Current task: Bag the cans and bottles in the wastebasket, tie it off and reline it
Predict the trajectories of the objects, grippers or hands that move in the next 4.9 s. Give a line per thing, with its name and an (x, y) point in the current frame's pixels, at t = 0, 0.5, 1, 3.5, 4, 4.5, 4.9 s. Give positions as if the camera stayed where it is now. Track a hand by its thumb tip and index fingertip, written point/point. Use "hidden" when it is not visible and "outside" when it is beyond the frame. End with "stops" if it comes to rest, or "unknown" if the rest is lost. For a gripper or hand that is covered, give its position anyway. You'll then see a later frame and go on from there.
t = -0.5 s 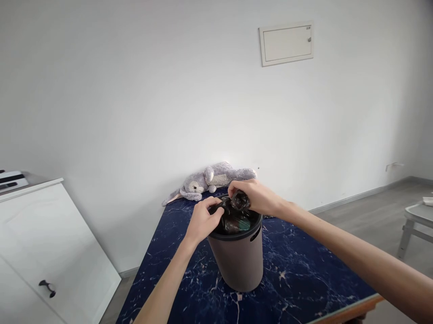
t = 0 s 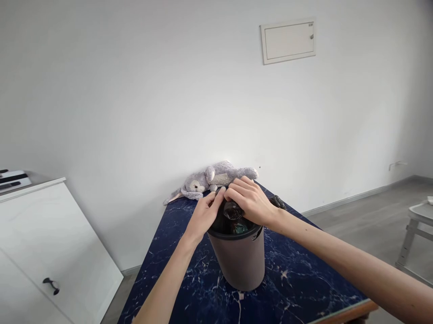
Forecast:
black bag filled with cans and bottles: (235, 220) (229, 218) (228, 219) (303, 220) (295, 221) (296, 220) (292, 221)
right hand: (236, 195)/(230, 202) (246, 212)/(233, 205) (246, 212)/(238, 206) (332, 215)/(329, 213) (321, 220)/(320, 219) (335, 239)/(337, 234) (331, 244)/(329, 245)

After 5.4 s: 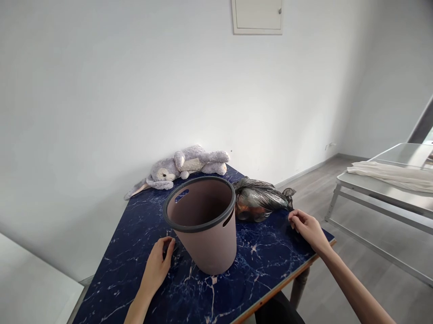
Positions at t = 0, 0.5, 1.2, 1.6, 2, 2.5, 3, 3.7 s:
mauve wastebasket with dark rim: (204, 227) (204, 227) (179, 233) stops
empty black bin liner: (239, 185) (239, 185) (239, 185) (224, 196) (223, 198) (218, 204) (217, 213) (218, 227)
left hand: (173, 242)/(174, 240) (175, 244)/(176, 242) (165, 244)/(161, 234) (166, 246)/(164, 236) (167, 247)/(165, 236) (168, 247)/(167, 236) (167, 247)/(166, 233) (168, 249)/(170, 238)
right hand: (289, 217)/(289, 220) (241, 248)/(235, 233) (218, 227)/(213, 214) (216, 215)/(217, 206) (214, 215)/(215, 206) (214, 236)/(208, 227) (226, 256)/(216, 244) (230, 271)/(222, 254)

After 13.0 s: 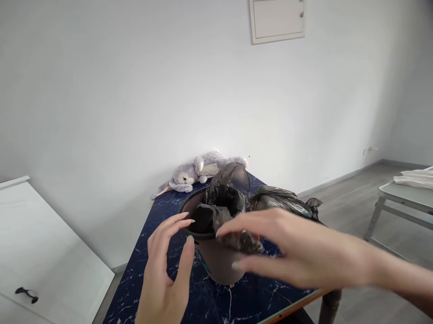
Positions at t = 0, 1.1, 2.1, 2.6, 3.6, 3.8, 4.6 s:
mauve wastebasket with dark rim: (216, 241) (216, 241) (216, 241) (213, 225) (246, 179) stops
empty black bin liner: (229, 207) (214, 229) (215, 229) (213, 215) (245, 170) (249, 170) (249, 170)
left hand: (192, 235)/(190, 219) (185, 204)/(173, 200) (181, 233)/(169, 212) (218, 263)/(194, 228) (200, 248)/(197, 239) (201, 249)/(198, 240) (198, 235)/(197, 228)
right hand: (236, 264)/(216, 236) (205, 186)/(195, 184) (229, 182)/(224, 177) (223, 225)/(225, 213) (243, 175)/(243, 166) (232, 203)/(225, 196) (230, 237)/(226, 226)

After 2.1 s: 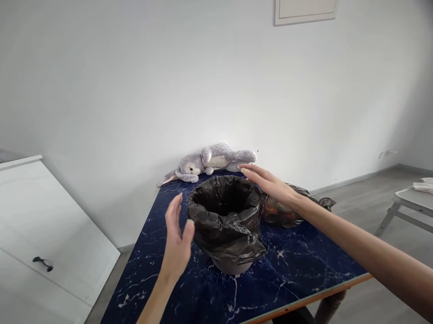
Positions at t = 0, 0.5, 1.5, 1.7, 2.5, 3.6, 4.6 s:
mauve wastebasket with dark rim: (227, 228) (224, 214) (256, 172) stops
empty black bin liner: (226, 219) (224, 205) (256, 163) (260, 163) stops
left hand: (192, 220)/(178, 198) (224, 252)/(200, 217) (205, 237)/(202, 228) (206, 238)/(203, 229) (203, 224)/(201, 217) stops
right hand: (244, 172)/(236, 167) (235, 215)/(236, 203) (254, 167)/(255, 158) (242, 195)/(235, 188) (236, 229)/(231, 218) stops

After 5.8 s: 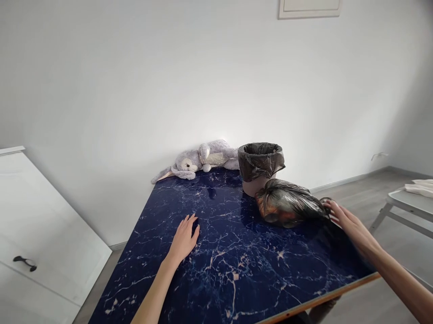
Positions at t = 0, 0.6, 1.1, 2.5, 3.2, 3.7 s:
black bag filled with cans and bottles: (288, 203) (233, 205) (207, 207) (204, 206) (215, 208) (212, 203)
left hand: (199, 227)/(199, 218) (199, 226)/(199, 218) (192, 220)/(191, 212) (212, 227)/(212, 229) (219, 227)/(216, 230) (188, 209)/(184, 209)
right hand: (333, 203)/(323, 200) (256, 232)/(252, 216) (240, 225)/(234, 218) (234, 228)/(227, 225) (234, 230)/(232, 225) (239, 218)/(241, 221)

